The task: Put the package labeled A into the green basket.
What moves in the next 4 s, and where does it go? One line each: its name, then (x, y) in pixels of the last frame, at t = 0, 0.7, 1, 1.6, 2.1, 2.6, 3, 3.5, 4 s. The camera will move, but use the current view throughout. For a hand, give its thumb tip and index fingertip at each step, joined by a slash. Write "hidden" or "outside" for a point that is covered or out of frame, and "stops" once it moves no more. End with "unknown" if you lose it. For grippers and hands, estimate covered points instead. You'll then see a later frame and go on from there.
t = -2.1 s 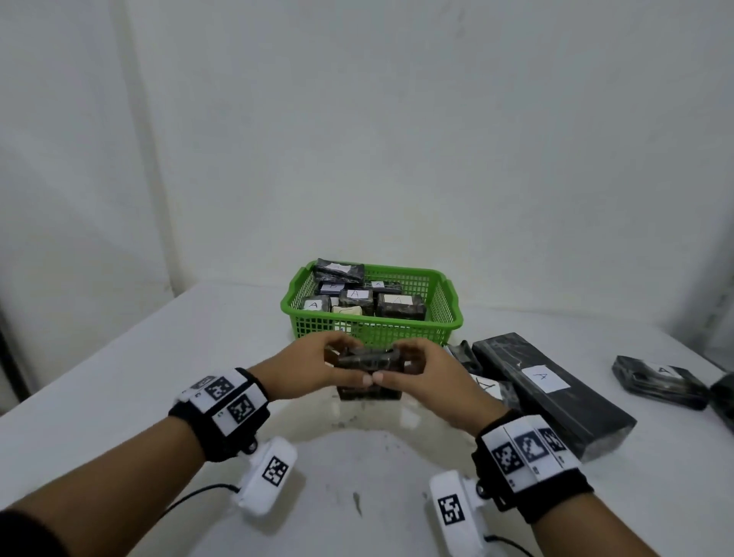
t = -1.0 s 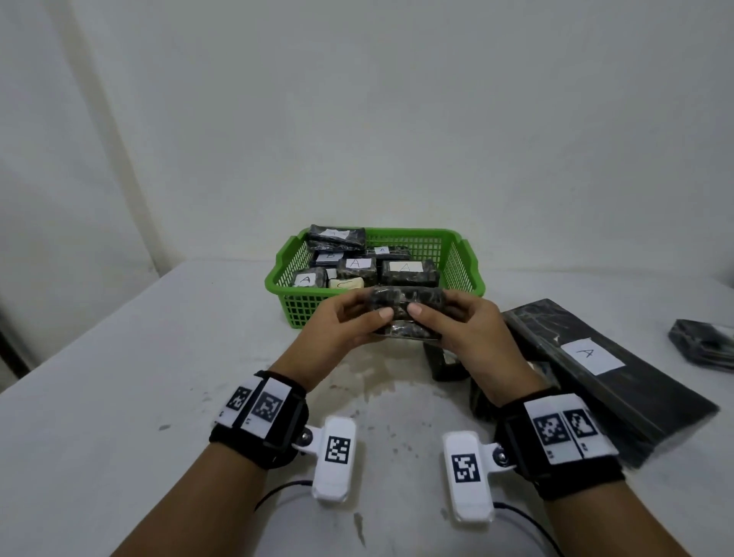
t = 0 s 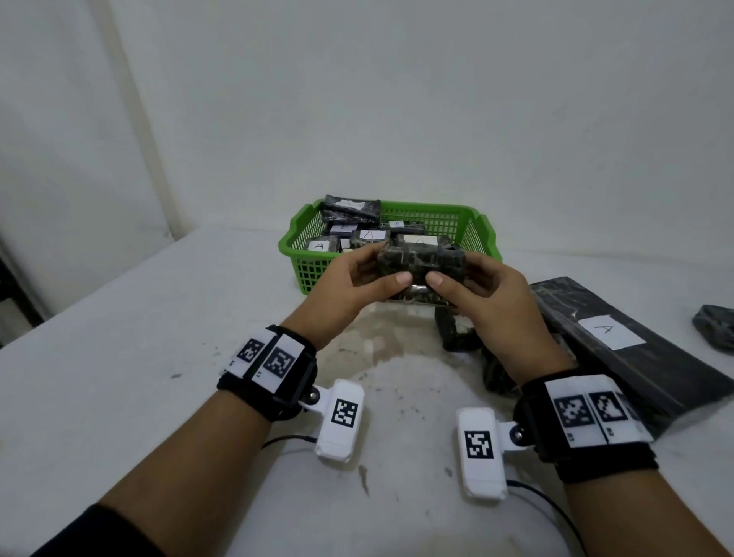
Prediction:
black wrapped package with red A label: (421, 269) (421, 288) (412, 278) (416, 276) (419, 285) (417, 280) (418, 279) (409, 285) (413, 277)
left hand: (404, 280)/(406, 260) (403, 286)/(408, 267) (398, 277)/(401, 260) (400, 298)/(403, 249) (410, 284)/(408, 252) (402, 291)/(400, 251) (414, 318)/(412, 248) (402, 279)/(406, 259) (401, 296)/(402, 253)
right hand: (432, 277)/(444, 254) (431, 281)/(439, 265) (428, 290)/(435, 265) (432, 283)/(421, 273) (435, 274)/(437, 255) (435, 284)/(440, 250) (434, 281)/(430, 267) (425, 292)/(426, 269) (446, 266)/(440, 244)

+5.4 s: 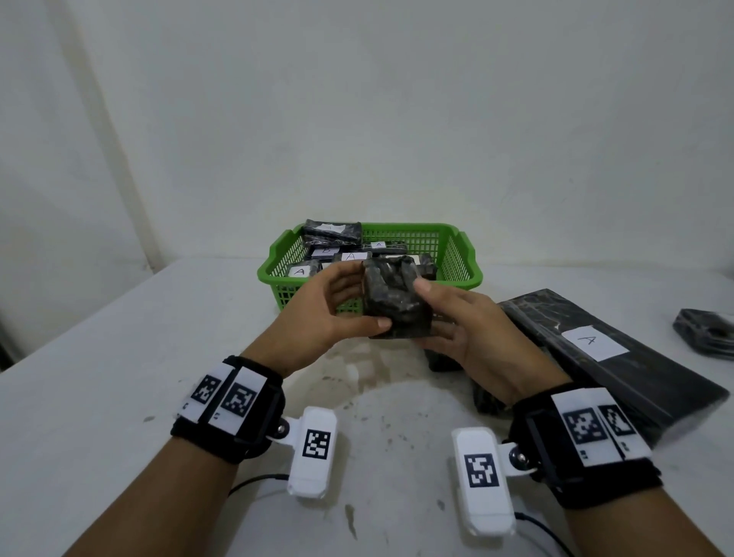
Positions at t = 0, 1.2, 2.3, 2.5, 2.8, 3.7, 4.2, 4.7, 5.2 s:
black wrapped package with red A label: (396, 297) (392, 302) (409, 272) (408, 252) (390, 259) (384, 274) stops
thick black wrapped package with black A label: (484, 401) (484, 401) (484, 401) (484, 401) (484, 401) (484, 401) (484, 401) (484, 401) (527, 373)
left hand: (389, 327)/(373, 270) (382, 306)/(384, 272) (359, 249)/(366, 243) (306, 228)/(301, 218) (288, 250)/(285, 251) (284, 258)/(282, 260) (283, 254)/(282, 249) (348, 246)/(347, 222) (517, 401)/(508, 354)
right hand: (409, 289)/(405, 287) (402, 314)/(407, 278) (421, 255)/(419, 265) (418, 240)/(421, 250) (401, 252)/(418, 260) (387, 272)/(412, 278) (404, 241)/(419, 247) (463, 296)/(477, 260) (534, 411)/(515, 348)

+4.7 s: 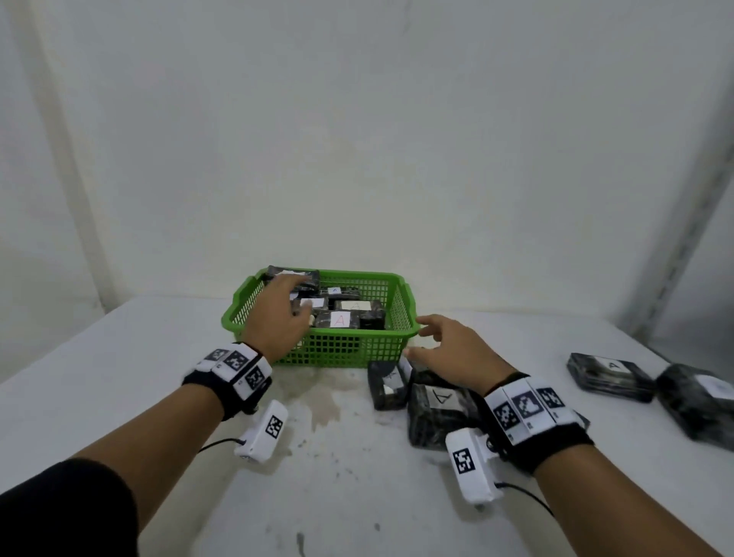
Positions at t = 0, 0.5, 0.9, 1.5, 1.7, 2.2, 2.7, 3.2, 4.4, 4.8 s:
thick black wrapped package with black A label: (442, 415) (449, 414) (446, 400) (364, 358) (341, 355) (344, 358) (350, 359) (346, 356) (343, 360) (348, 365)
left hand: (307, 300)/(307, 278) (440, 435)/(436, 395) (437, 413)/(428, 377) (347, 358)/(346, 342) (324, 350)/(327, 342) (329, 356)/(332, 346) (339, 363)/(331, 331) (331, 364)/(327, 324) (330, 366)/(325, 339) (330, 380)/(331, 334)
right hand: (401, 347)/(414, 315) (453, 443)/(442, 390) (449, 410)/(443, 373) (364, 351)/(375, 331) (351, 355)/(359, 328) (346, 363)/(360, 332) (356, 360)/(366, 324) (353, 366)/(367, 320) (355, 357)/(368, 329) (365, 353)/(352, 351)

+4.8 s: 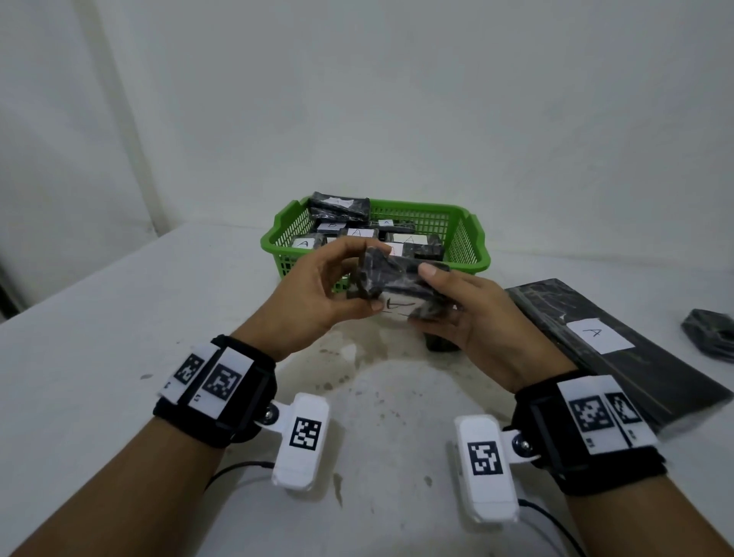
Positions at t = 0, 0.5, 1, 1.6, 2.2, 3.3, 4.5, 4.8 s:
left hand: (379, 309)/(382, 254) (388, 292)/(384, 256) (383, 297)/(380, 251) (384, 286)/(385, 263) (382, 304)/(390, 262) (386, 280)/(391, 262) (399, 313)/(387, 245) (389, 281)/(394, 267)
right hand: (425, 276)/(407, 278) (419, 285)/(421, 257) (412, 296)/(421, 253) (417, 288)/(416, 269) (415, 298)/(426, 253) (408, 290)/(404, 264) (421, 274)/(396, 282) (415, 282)/(398, 275)

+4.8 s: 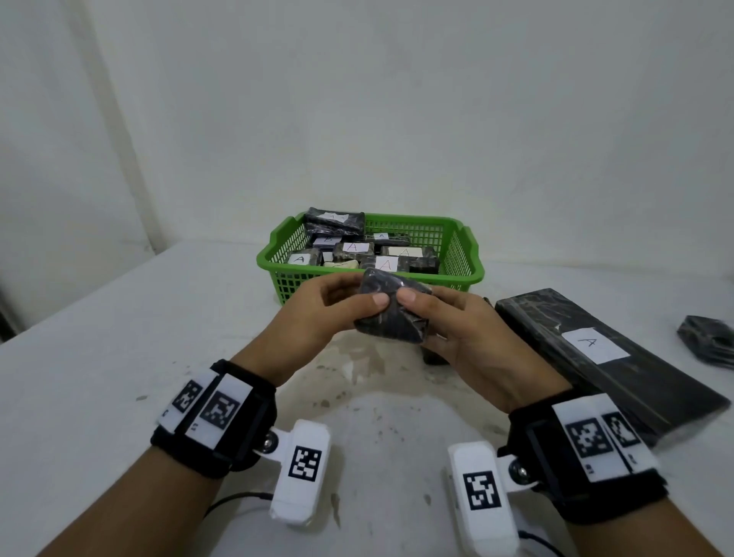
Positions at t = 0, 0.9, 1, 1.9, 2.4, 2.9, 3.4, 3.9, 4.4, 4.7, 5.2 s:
thick black wrapped package with black A label: (393, 306) (382, 306) (385, 297) (408, 219) (391, 211) (389, 218) stops
left hand: (382, 296)/(387, 282) (381, 272)/(374, 284) (369, 261)/(378, 282) (340, 189)/(335, 206) (297, 215)/(295, 222) (289, 218)/(290, 227) (293, 217)/(292, 224) (387, 191)/(379, 167) (466, 303)/(470, 265) (467, 334)/(460, 311) (456, 320)/(466, 323)
right hand: (408, 298)/(391, 290) (385, 325)/(399, 271) (398, 301)/(412, 265) (425, 214)/(416, 225) (397, 204)/(406, 214) (394, 213)/(405, 223) (403, 198)/(424, 212) (466, 174)/(496, 166) (483, 303)/(503, 265) (480, 339)/(487, 327) (467, 323)/(484, 332)

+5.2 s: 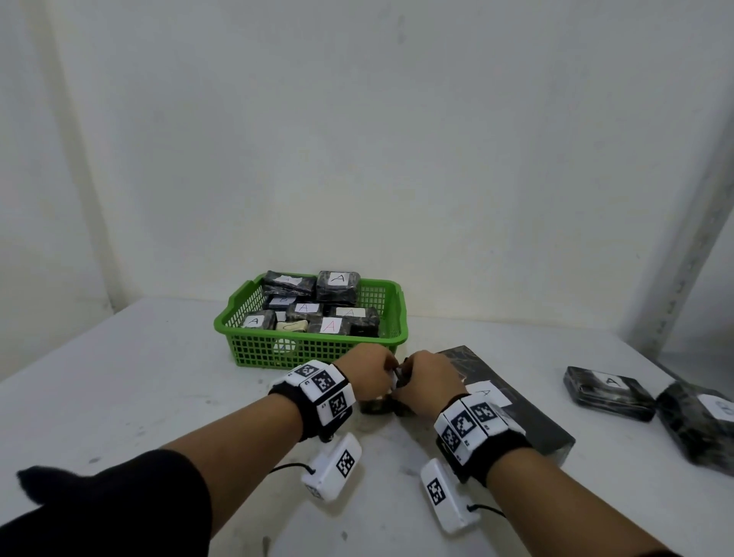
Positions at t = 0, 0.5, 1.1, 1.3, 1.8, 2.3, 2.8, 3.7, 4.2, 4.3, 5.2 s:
slim black package with large A label: (401, 379) (407, 360) (339, 346) (330, 342) (338, 349) (336, 349) (333, 353) (333, 359) (331, 361) (332, 361) (339, 358)
left hand: (382, 378)/(392, 379) (398, 355)/(396, 336) (323, 343)/(329, 335) (309, 344)/(315, 334) (315, 349)/(321, 339) (311, 352)/(318, 336) (310, 365)/(310, 335) (312, 360)/(316, 338) (313, 364)/(319, 344) (315, 366)/(321, 346) (317, 381)/(321, 338)
right hand: (392, 379)/(407, 386) (416, 354)/(414, 338) (337, 340)/(339, 336) (328, 340)/(333, 334) (339, 345)/(341, 340) (339, 349)/(341, 336) (334, 346)/(332, 343) (345, 358)/(345, 342) (337, 364)/(338, 338) (335, 364)/(337, 337) (337, 361)/(334, 349)

